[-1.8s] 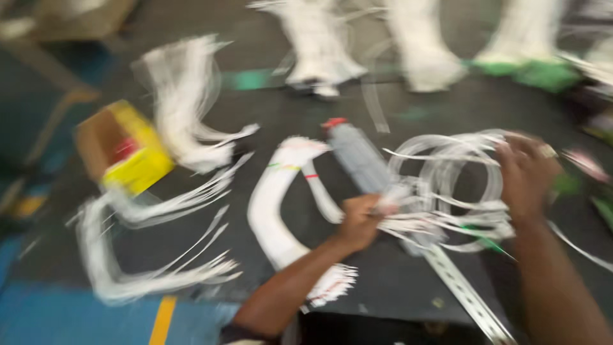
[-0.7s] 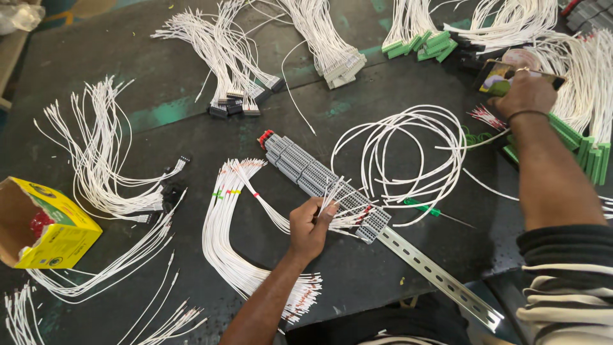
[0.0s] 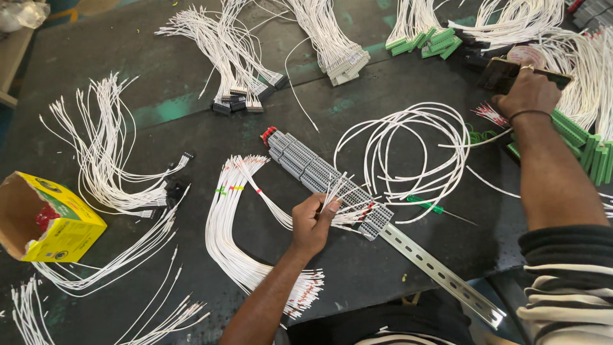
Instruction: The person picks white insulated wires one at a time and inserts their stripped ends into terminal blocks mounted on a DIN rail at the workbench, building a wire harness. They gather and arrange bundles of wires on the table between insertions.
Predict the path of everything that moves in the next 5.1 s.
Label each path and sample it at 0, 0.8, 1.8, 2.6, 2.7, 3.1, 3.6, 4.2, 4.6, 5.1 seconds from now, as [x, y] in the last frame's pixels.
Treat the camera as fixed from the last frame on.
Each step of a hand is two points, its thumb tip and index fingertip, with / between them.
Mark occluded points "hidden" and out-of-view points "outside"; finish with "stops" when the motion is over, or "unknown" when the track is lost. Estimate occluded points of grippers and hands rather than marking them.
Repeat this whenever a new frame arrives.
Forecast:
white wire bundle with red tape: [289, 223] [286, 238] [287, 236] [293, 240] [292, 242] [295, 243] [307, 241] [306, 237] stops
coil of white sleeve tubing: [405, 159] [408, 170] [417, 164] [423, 168] [423, 169] [425, 172] [431, 166] stops
left hand: [336, 203]/[337, 202] [333, 217]/[334, 217] [336, 218]/[334, 219] [344, 220]/[340, 223] [344, 220]/[340, 224] [347, 221]/[342, 225] [359, 224]/[356, 222] [353, 215]/[353, 215] [350, 214]/[352, 213] [351, 215]/[347, 218]
right hand: [485, 98]/[525, 61] [434, 101]/[434, 90] [382, 194]/[378, 187] [393, 193]/[385, 189] [394, 194]/[386, 190] [393, 193]/[388, 188] [371, 221]/[366, 215] [397, 183]/[391, 173] [395, 182]/[394, 177] [389, 187]/[386, 178]

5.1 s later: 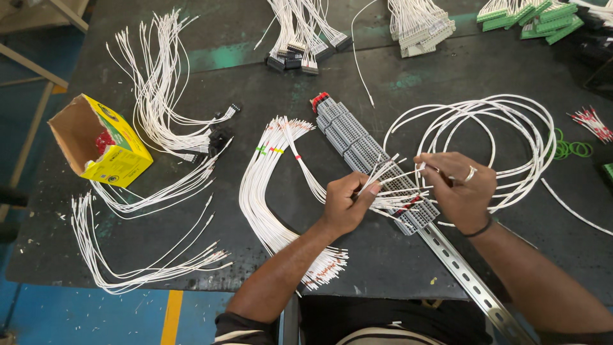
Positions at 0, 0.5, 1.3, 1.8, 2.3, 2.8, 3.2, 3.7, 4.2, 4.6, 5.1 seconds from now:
left hand: [377, 186]/[373, 189] [377, 187]/[371, 191] [378, 190]/[375, 191] [373, 186]/[383, 175] [371, 187]/[371, 190] [373, 191]/[368, 193] [374, 192]/[372, 193] [376, 193]/[372, 196] [377, 195]/[373, 196] [380, 200]/[377, 199] [371, 191]/[369, 193]
right hand: [424, 166]/[424, 156] [425, 166]/[429, 158] [411, 183]/[409, 179] [408, 195]/[397, 188] [424, 171]/[414, 161] [426, 172]/[423, 168] [428, 175]/[421, 171] [429, 178]/[426, 169] [429, 178]/[426, 171] [396, 198]/[393, 193] [422, 178]/[419, 173]

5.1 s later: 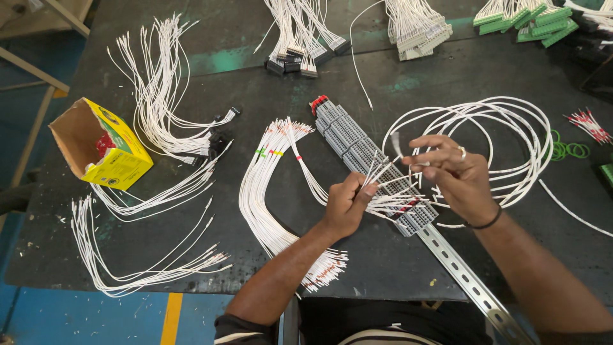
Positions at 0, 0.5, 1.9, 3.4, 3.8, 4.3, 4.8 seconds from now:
left hand: [373, 186]/[371, 188] [370, 184]/[368, 186] [371, 185]/[366, 190] [380, 196]/[374, 193] stops
right hand: [422, 171]/[419, 166] [427, 168]/[426, 160] [423, 176]/[431, 170] [433, 179]/[431, 171] [433, 180]/[429, 172] [424, 190]/[424, 169] [400, 194]/[397, 192]

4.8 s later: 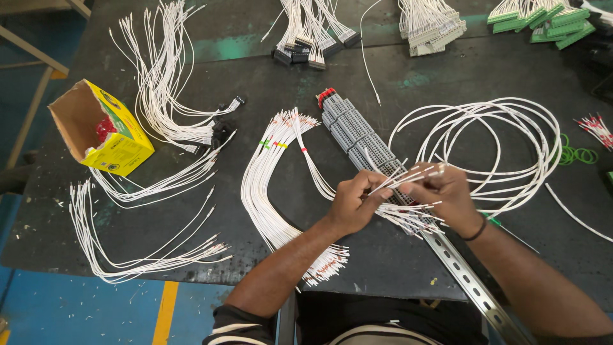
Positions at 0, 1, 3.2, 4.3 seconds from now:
white wire bundle with red tape: [332, 195] [326, 189] [343, 184] [316, 187]
coil of white sleeve tubing: [482, 155] [476, 151] [411, 137] [465, 149]
left hand: [387, 191]/[384, 185] [374, 183]/[370, 183] [394, 164]/[392, 153] [369, 181]/[367, 182]
right hand: [405, 187]/[402, 185] [432, 164]/[432, 156] [420, 149]/[416, 148] [430, 161]/[422, 157]

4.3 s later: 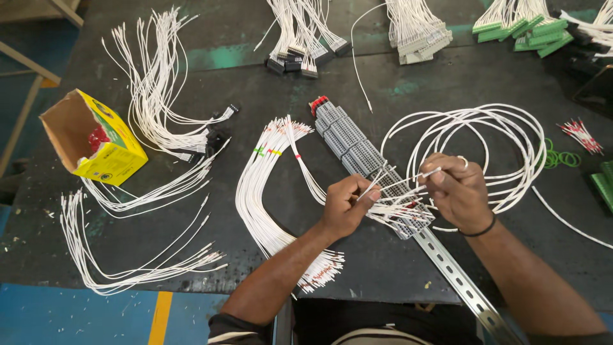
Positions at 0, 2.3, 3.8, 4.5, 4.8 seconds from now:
white wire bundle with red tape: [324, 199] [337, 194] [322, 199] stops
left hand: [376, 193]/[374, 194] [391, 179]/[388, 178] [371, 189]/[371, 192] stops

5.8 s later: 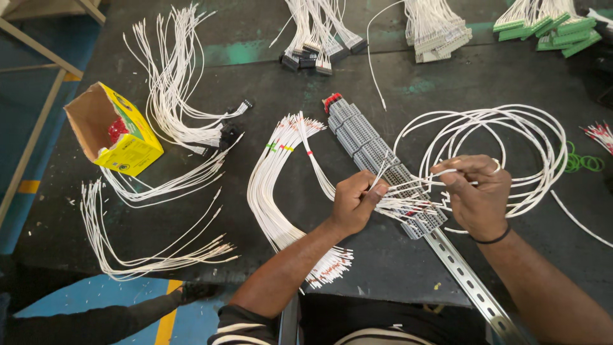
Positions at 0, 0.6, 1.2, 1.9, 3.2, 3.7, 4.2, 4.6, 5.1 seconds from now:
left hand: [384, 187]/[384, 191] [385, 188]/[385, 191] [381, 187]/[393, 177] [386, 191]/[384, 189] [389, 190]/[387, 185] [391, 190]/[389, 185] [391, 190]/[389, 184] [392, 192]/[390, 187] [388, 189]/[384, 186]
right hand: [444, 176]/[453, 168] [419, 190]/[419, 178] [420, 198]/[411, 194] [443, 170]/[437, 164] [435, 181]/[437, 174] [437, 181]/[441, 173] [436, 177]/[441, 171] [412, 190]/[411, 183] [413, 187]/[408, 174]

